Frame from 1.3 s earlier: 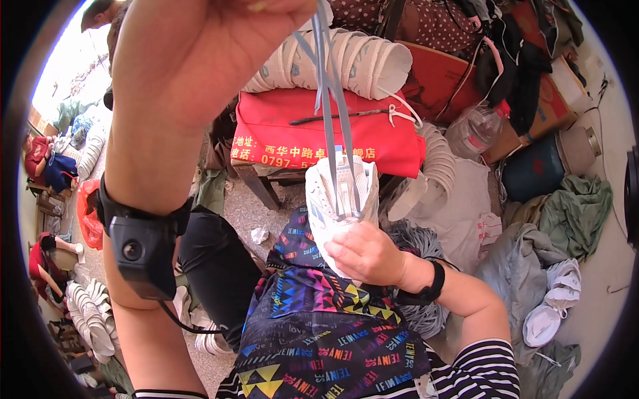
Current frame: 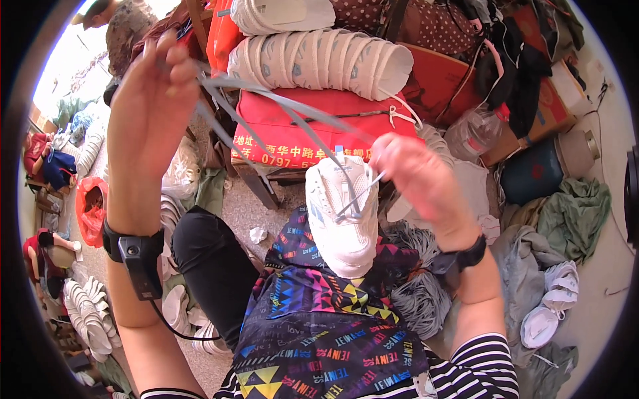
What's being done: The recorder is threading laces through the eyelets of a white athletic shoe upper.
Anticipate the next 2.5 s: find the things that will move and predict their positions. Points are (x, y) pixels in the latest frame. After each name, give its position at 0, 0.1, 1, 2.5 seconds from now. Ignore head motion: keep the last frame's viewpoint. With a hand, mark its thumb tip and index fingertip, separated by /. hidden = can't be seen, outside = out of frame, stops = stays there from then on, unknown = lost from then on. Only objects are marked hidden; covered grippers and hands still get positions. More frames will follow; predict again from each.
gray flat shoelace: (310, 135) (308, 158) (344, 210) (350, 213)
left hand: (152, 52)/(170, 44) (152, 82)/(166, 72) (102, 202)/(104, 195) (327, 214)/(327, 198)
right hand: (395, 152)/(387, 170) (428, 122)/(419, 141) (563, 195)/(562, 192) (376, 210)/(372, 194)

